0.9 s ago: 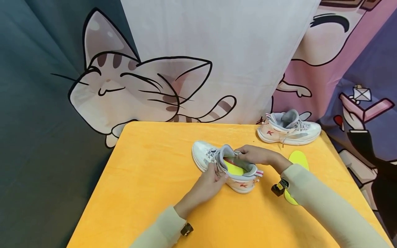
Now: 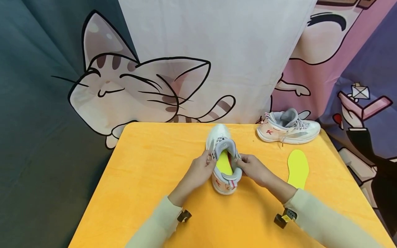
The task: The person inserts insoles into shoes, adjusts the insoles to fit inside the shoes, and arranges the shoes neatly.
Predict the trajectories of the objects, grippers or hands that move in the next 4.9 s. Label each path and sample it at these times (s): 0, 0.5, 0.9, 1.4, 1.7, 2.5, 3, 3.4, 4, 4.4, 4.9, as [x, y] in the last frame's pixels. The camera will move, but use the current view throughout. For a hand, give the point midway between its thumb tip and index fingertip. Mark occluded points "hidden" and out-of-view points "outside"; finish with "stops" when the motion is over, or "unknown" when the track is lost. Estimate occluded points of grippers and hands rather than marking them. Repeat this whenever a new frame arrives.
white sneaker: [223, 160] [220, 162] [219, 164] [218, 164] [217, 162] [215, 160] [216, 161] [217, 163] [219, 163] [219, 163] [210, 158]
yellow insole: [224, 163] [216, 163] [213, 164] [213, 164] [209, 164] [209, 162] [208, 161] [212, 164] [212, 164] [213, 164] [206, 159]
left hand: [215, 156] [211, 151] [209, 150] [201, 153] [201, 156] [201, 157] [201, 156] [204, 151] [207, 153] [207, 158] [198, 154]
right hand: [232, 162] [224, 167] [224, 169] [223, 173] [210, 177] [209, 179] [209, 180] [221, 172] [223, 169] [222, 168] [216, 167]

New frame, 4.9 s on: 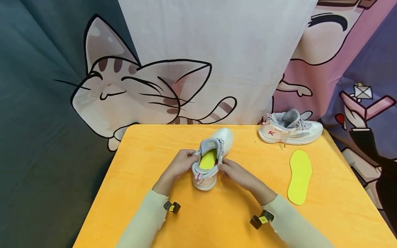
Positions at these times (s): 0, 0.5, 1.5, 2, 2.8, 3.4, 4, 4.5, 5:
white sneaker: [212, 159] [192, 152] [177, 144] stops
yellow insole: [208, 161] [189, 151] [175, 144] stops
left hand: [200, 156] [180, 149] [163, 142] [163, 144] [160, 139] [164, 134] [187, 142] [203, 157] [210, 172]
right hand: [218, 168] [203, 157] [181, 148] [180, 146] [185, 144] [219, 137] [250, 136] [273, 131] [278, 125]

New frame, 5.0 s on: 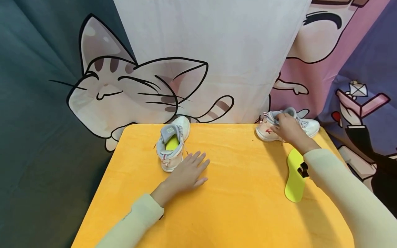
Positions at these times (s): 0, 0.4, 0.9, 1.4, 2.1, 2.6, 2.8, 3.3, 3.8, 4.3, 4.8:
white sneaker: [287, 127] [287, 126] [284, 126] [269, 136] [247, 151] [243, 155] [243, 157] [243, 157] [237, 160] stops
left hand: [208, 171] [210, 175] [210, 171] [213, 162] [225, 150] [224, 150] [225, 147] [229, 150] [227, 164] [228, 168] [229, 159]
right hand: [275, 123] [273, 126] [272, 127] [259, 144] [235, 165] [233, 167] [245, 161] [246, 164] [241, 160] [243, 161] [245, 154]

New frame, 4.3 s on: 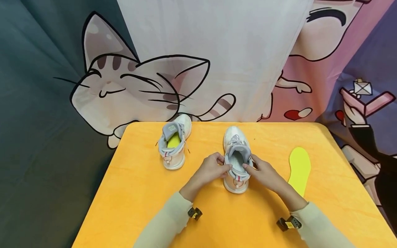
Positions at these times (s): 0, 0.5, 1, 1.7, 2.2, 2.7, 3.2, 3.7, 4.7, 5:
left hand: [229, 166] [231, 157] [236, 160] [236, 162] [238, 157] [238, 158] [236, 162] [236, 159] [237, 160] [237, 157]
right hand: [245, 159] [247, 152] [242, 145] [240, 139] [233, 141] [226, 145] [229, 141] [233, 142] [243, 140] [242, 141]

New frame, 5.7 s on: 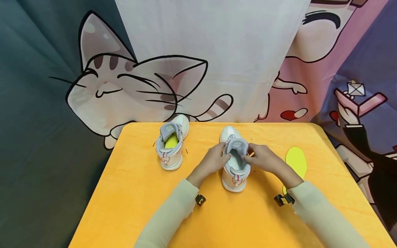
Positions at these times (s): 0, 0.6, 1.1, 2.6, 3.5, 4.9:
left hand: [229, 149] [229, 147] [230, 147] [219, 153] [209, 170] [204, 163]
right hand: [244, 156] [246, 153] [247, 152] [296, 154] [305, 175] [300, 159]

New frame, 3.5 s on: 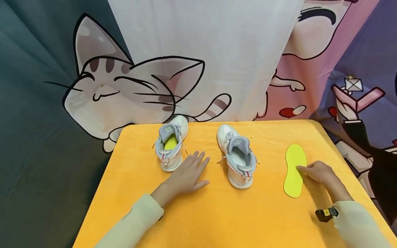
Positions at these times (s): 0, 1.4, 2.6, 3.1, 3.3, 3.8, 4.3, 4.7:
yellow insole: [295, 170] [292, 161] [257, 155] [242, 160] [240, 161] [241, 158] [242, 153] [244, 151]
left hand: [209, 171] [204, 164] [228, 151] [235, 147] [233, 148] [231, 147] [233, 148] [231, 145]
right hand: [305, 173] [300, 156] [266, 148] [251, 151] [248, 152] [247, 150] [240, 153] [247, 153]

